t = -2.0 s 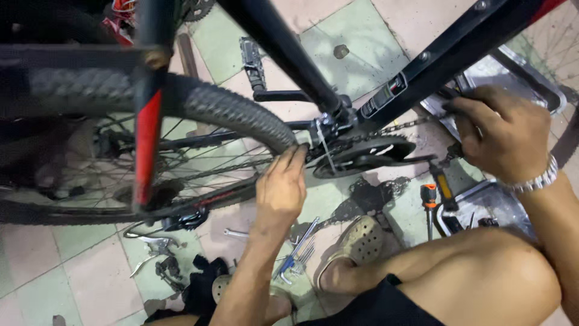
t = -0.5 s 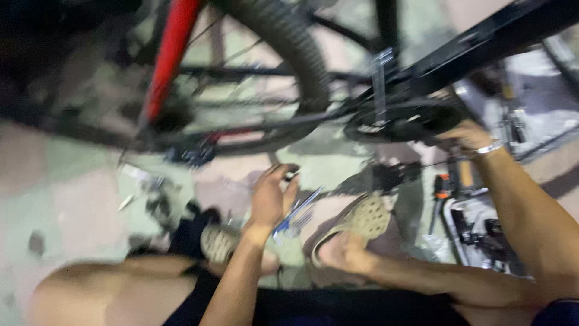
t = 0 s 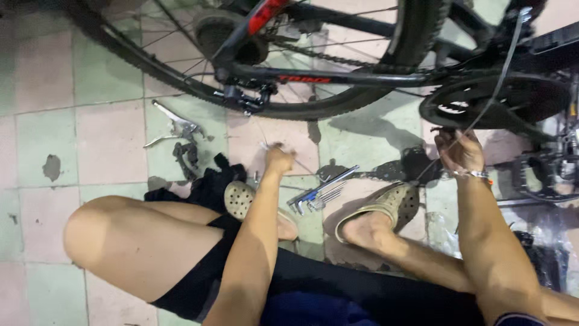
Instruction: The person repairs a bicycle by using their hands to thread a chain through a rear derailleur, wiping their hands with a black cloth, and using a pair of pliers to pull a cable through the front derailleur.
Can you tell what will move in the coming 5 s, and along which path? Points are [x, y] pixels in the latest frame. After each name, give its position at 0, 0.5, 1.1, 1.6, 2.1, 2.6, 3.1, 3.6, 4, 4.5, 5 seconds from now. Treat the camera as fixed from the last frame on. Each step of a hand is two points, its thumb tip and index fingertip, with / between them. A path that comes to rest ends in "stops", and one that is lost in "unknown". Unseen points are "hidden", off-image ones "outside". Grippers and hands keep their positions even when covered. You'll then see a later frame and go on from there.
bicycle chain: [348, 63] [356, 66] [295, 107] [299, 111] [322, 127] [359, 116] [364, 111] [367, 107] stops
left hand: [296, 158]/[286, 150] [250, 109]/[242, 105] [312, 108]/[309, 109] [319, 110]/[316, 113] [357, 130]/[358, 127] [386, 123]/[376, 122] [385, 119]/[378, 115] [386, 117]/[381, 111] [391, 114]/[383, 112] stops
right hand: [455, 135]/[454, 128] [426, 123]/[427, 123] [409, 110]/[416, 113] [409, 108]/[415, 109] [409, 110]/[417, 110] stops

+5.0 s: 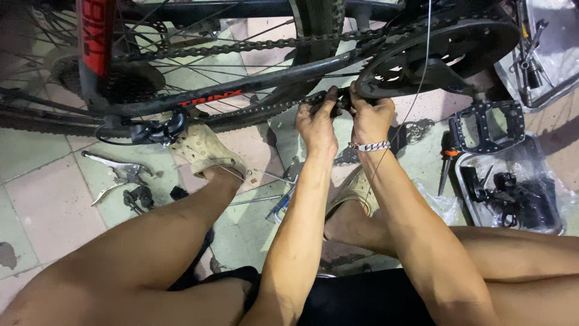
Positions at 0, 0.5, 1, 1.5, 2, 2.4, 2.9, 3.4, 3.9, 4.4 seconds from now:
metal locking pliers: [122, 172] [122, 172] [122, 172] [122, 172] [122, 172] [122, 172] [122, 172] [122, 172] [126, 175] [62, 198]
left hand: [334, 93]/[325, 94] [334, 96]/[325, 95] [334, 98]/[326, 96] [335, 97]/[327, 95] [336, 100]/[330, 94] [333, 137]/[324, 135] [293, 229]/[294, 222] [137, 186]/[114, 170] [136, 194]/[127, 180] [53, 209]/[48, 202]
right hand: [351, 89]/[355, 86] [349, 89]/[354, 88] [350, 91]/[355, 88] [357, 91]/[362, 86] [306, 171]/[305, 162] [296, 214]/[292, 205] [301, 204]/[293, 194] [310, 211]/[302, 200] [307, 211]/[295, 198] [328, 247]/[319, 225]

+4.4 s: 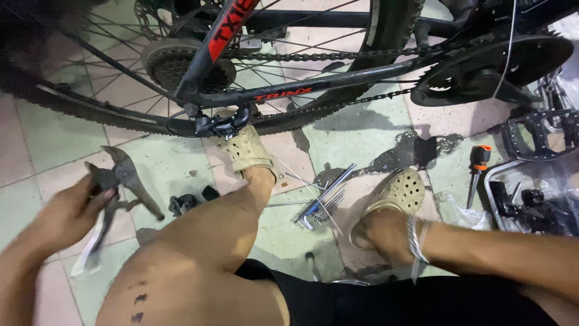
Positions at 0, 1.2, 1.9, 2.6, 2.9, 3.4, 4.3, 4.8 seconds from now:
metal locking pliers: [113, 186] [390, 139] [391, 128] [391, 121] [392, 121] [394, 119] [390, 123] [387, 124]
left hand: [109, 194]/[102, 188] [405, 133]/[382, 117] [378, 102]/[377, 100] [380, 100]/[380, 98] [382, 103]/[382, 102] [376, 102]/[378, 104] [380, 104]/[380, 101] [374, 102]/[375, 97]
right hand: [370, 248]/[360, 227] [387, 156]/[391, 139] [385, 140]/[390, 127] [387, 132]/[391, 115] [388, 132]/[393, 114] [395, 135]/[401, 118] [390, 141]/[398, 128] [381, 146]/[391, 139]

